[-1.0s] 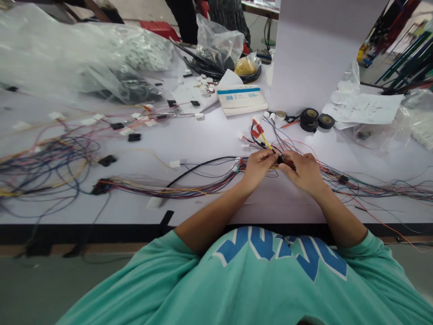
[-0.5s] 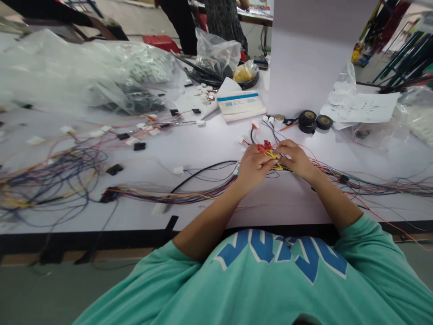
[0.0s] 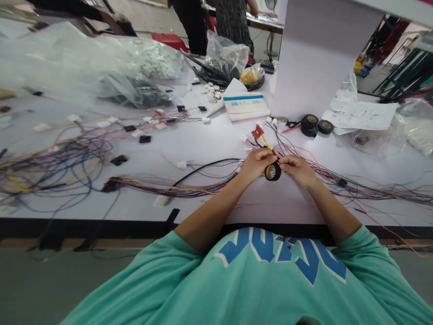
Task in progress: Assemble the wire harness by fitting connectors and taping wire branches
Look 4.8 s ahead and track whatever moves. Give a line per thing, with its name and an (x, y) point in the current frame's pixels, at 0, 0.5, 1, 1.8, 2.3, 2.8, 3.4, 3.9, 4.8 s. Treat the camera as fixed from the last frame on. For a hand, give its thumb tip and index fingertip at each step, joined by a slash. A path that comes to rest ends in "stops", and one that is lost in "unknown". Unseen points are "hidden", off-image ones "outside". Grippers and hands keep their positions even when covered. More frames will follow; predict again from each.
multicolored wire harness: (279, 162) (278, 163) (280, 165) (280, 166) (280, 167) (282, 167) (281, 167) (282, 168) (292, 169)
black tape roll: (273, 172) (274, 173) (288, 159) (282, 177) (278, 178) (274, 180) (278, 179) (287, 160) (275, 175)
left hand: (277, 157)/(275, 161) (275, 160)/(269, 167) (281, 163)/(280, 169) (279, 159)/(278, 162) (285, 162)/(284, 167) (285, 162)/(283, 169) (279, 166)/(276, 174) (280, 168)/(281, 173) (292, 166)/(299, 159)
right hand: (279, 166)/(278, 166) (282, 169)/(273, 163) (287, 164)/(281, 162) (285, 187)/(278, 188) (282, 165)/(280, 167) (280, 174)/(281, 174) (284, 192)/(274, 192) (288, 167)/(281, 167) unknown

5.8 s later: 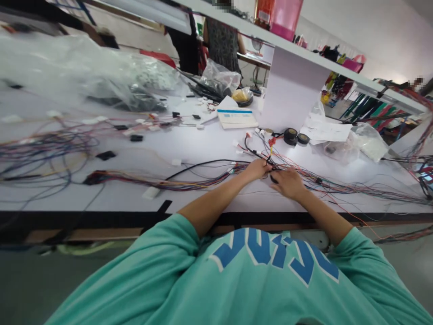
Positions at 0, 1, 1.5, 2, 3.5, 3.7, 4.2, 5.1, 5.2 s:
multicolored wire harness: (272, 168) (268, 167) (267, 168) (271, 166) (266, 165) (265, 163) (261, 166) (262, 161) (262, 162)
black tape roll: (275, 177) (270, 178) (266, 178) hidden (301, 151) stops
left hand: (270, 167)/(266, 175) (268, 168)/(268, 172) (264, 167)/(266, 171) (262, 172)/(268, 165) (262, 176)/(264, 177) (243, 168)/(249, 170) (231, 164)/(233, 165) (231, 162)/(239, 159) (231, 164)/(238, 161)
right hand: (269, 185)/(269, 176) (273, 168)/(270, 170) (262, 182)/(261, 185) (302, 154)/(300, 158) (305, 153)/(309, 146) (305, 153)/(308, 147) (303, 154)/(303, 150) (280, 152)/(276, 153) (274, 151)/(272, 152)

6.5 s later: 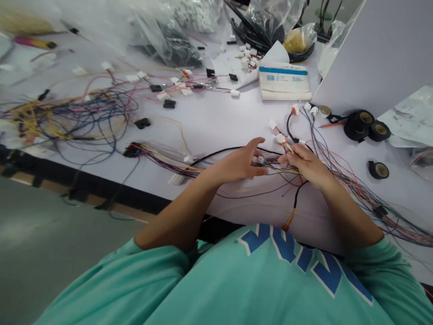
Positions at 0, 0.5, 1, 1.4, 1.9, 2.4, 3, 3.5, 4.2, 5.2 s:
left hand: (268, 170)/(265, 141) (266, 159)/(270, 138) (270, 174)/(265, 179) (263, 171)/(262, 176) (240, 160)/(248, 162) (260, 186)/(269, 196) (279, 187)/(287, 176) (305, 177)/(295, 163) (298, 178)/(291, 176) (286, 159)/(284, 159)
right hand: (283, 153)/(282, 160) (278, 161)/(277, 157) (292, 153)/(293, 150) (292, 150)/(296, 147) (291, 145)/(296, 143) (294, 140)/(298, 141) (296, 138)/(302, 139) (296, 139)/(297, 138) (303, 135)/(303, 133) (305, 134)/(307, 137)

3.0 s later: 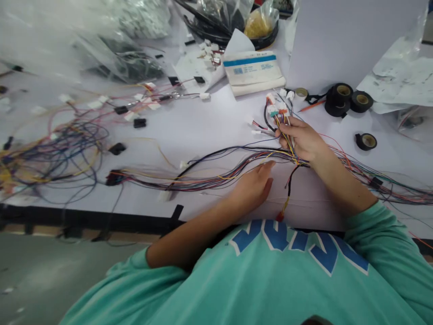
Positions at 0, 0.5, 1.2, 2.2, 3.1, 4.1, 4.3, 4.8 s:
left hand: (268, 179)/(276, 167) (288, 165)/(278, 153) (283, 167)/(277, 166) (269, 151)/(269, 151) (270, 165)/(267, 160) (258, 141)/(259, 132) (248, 163)/(264, 148) (250, 183)/(254, 184)
right hand: (273, 126)/(279, 126) (275, 127)/(275, 127) (281, 122)/(281, 120) (279, 121)/(284, 123) (277, 125)/(273, 126) (262, 150)/(269, 157) (257, 163)/(262, 168) (264, 184)/(261, 184)

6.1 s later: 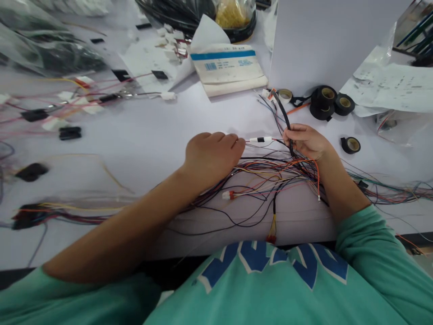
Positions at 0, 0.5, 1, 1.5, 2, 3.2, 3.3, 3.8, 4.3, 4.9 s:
left hand: (236, 148)/(239, 156) (257, 185)/(250, 184) (247, 186)/(256, 173) (281, 157)/(276, 160) (272, 167)/(277, 162) (275, 151)/(277, 152) (275, 151)/(277, 152) (278, 146)/(277, 147) (271, 144)/(274, 141) (282, 165)/(276, 155)
right hand: (280, 135)/(287, 137) (280, 136)/(281, 136) (281, 136)/(279, 138) (284, 134)/(287, 133) (290, 139)/(292, 131) (303, 107)/(310, 108) (319, 92)/(323, 98) (308, 145)/(291, 131) (300, 160)/(292, 159) (306, 142)/(299, 116)

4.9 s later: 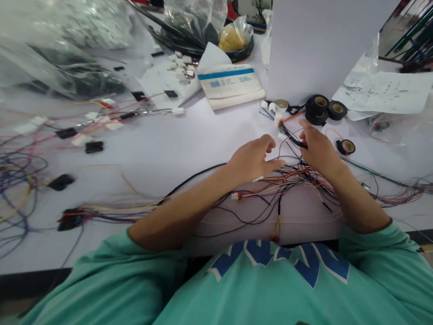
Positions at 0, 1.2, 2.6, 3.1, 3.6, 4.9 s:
multicolored wire harness: (287, 172) (283, 171) (287, 170) (286, 171) (281, 172) (278, 174)
left hand: (281, 167)/(275, 159) (255, 157)/(264, 157) (239, 166)/(243, 174) (242, 175)/(239, 182) (243, 169)/(252, 168) (249, 163)/(254, 161)
right hand: (302, 145)/(295, 122) (295, 137)/(291, 137) unknown

